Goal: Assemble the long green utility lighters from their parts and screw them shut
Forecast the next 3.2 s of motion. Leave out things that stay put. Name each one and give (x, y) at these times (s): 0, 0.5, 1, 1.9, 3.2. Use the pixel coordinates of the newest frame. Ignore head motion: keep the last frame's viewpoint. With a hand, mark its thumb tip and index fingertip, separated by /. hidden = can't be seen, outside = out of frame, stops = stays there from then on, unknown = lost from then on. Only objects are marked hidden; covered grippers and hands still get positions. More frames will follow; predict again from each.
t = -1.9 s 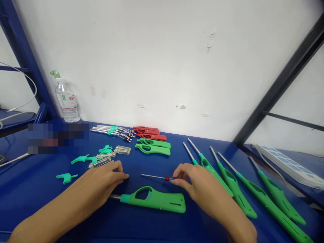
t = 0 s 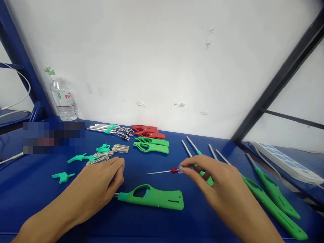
red-handled screwdriver: (174, 171) (179, 170) (173, 173) (170, 174) (168, 178)
tiny screw: (127, 172) (133, 177) (141, 183) (147, 180) (146, 191)
left hand: (121, 168)/(116, 182) (135, 176)/(135, 183) (139, 179)/(140, 186) (140, 180)/(152, 178) (147, 187)/(153, 190)
right hand: (184, 167)/(179, 172) (186, 163)/(180, 161) (181, 168)/(175, 168) (181, 167)/(174, 167) (171, 164)/(173, 167)

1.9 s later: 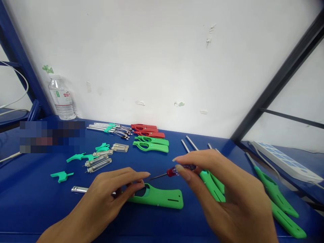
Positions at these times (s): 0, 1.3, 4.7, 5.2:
tiny screw: (148, 180) (147, 190) (163, 188) (163, 188)
left hand: (141, 179)/(153, 177) (147, 186)/(154, 189) unknown
right hand: (182, 166)/(175, 166) (171, 164)/(174, 166) (162, 151)/(177, 168) (175, 150)/(167, 164)

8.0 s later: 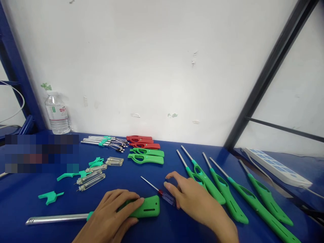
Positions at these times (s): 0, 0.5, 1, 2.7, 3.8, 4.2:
red-handled screwdriver: (160, 193) (151, 210) (151, 210) (151, 210) (151, 210) hidden
assembled long green lighter: (117, 211) (134, 206) (170, 179) (187, 180) stops
green lighter casing base half: (146, 161) (146, 161) (146, 161) (149, 164) (130, 204) (124, 209)
green lighter casing cover half: (147, 158) (147, 158) (147, 158) (150, 161) (130, 199) (127, 199)
right hand: (165, 183)/(164, 182) (146, 240)/(155, 239) (173, 203)/(180, 205) (157, 172)/(155, 167) (145, 217)/(136, 204) (144, 207)/(135, 202)

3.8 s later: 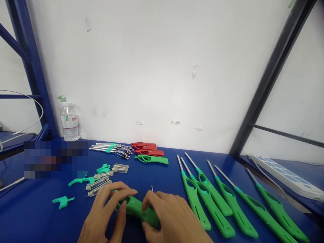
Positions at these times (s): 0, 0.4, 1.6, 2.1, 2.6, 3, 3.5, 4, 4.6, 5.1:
red-handled screwdriver: (152, 190) hidden (163, 210) (166, 204) (169, 210) (167, 205) (162, 200) (156, 195) stops
green lighter casing base half: (137, 211) (132, 215) hidden (125, 214) (125, 214) (125, 214) (127, 212) (142, 218) stops
green lighter casing cover half: (137, 205) (135, 204) (168, 183) stops
metal nozzle tube with teal collar and wires: hidden hidden hidden hidden hidden (104, 146) (101, 190) (111, 200) (113, 199) (114, 203)
right hand: (151, 224)/(143, 211) (150, 214)/(141, 209) (167, 219)/(157, 214) (177, 220)/(164, 215) (177, 220)/(164, 213) (178, 220)/(166, 214) (146, 227)/(140, 207) (158, 217)/(152, 210) (157, 209)/(155, 218) (153, 221)/(152, 227)

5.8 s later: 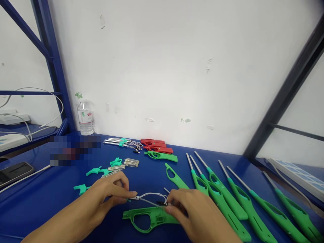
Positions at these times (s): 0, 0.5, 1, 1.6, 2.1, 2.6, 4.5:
green lighter casing base half: (153, 217) (153, 218) (156, 218) (149, 221) (153, 213) (150, 223) (153, 219)
metal nozzle tube with teal collar and wires: (127, 198) (120, 193) (122, 194) (121, 192) (122, 195) (121, 200) (118, 212)
left hand: (126, 191)/(132, 200) (126, 192)/(133, 195) (126, 191)/(134, 197) (126, 190)/(133, 192) (123, 195)/(130, 192) (121, 196)/(129, 195) (122, 204)/(113, 210)
right hand: (168, 207)/(165, 211) (163, 205)/(162, 214) (162, 212)/(159, 215) (158, 215)/(157, 220) (163, 211)/(159, 214) (164, 214)/(158, 216) (162, 228)/(161, 226)

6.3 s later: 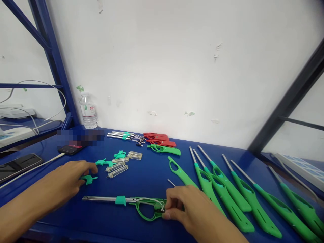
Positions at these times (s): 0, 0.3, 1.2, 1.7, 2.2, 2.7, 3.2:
teal plastic trigger: (89, 179) (101, 184) (151, 207) (154, 207) stops
right hand: (167, 215)/(167, 219) (167, 217)/(169, 220) (168, 215)/(172, 218) (170, 214)/(173, 219) (171, 212)/(174, 218) (169, 211)/(173, 218) (169, 209)/(176, 217)

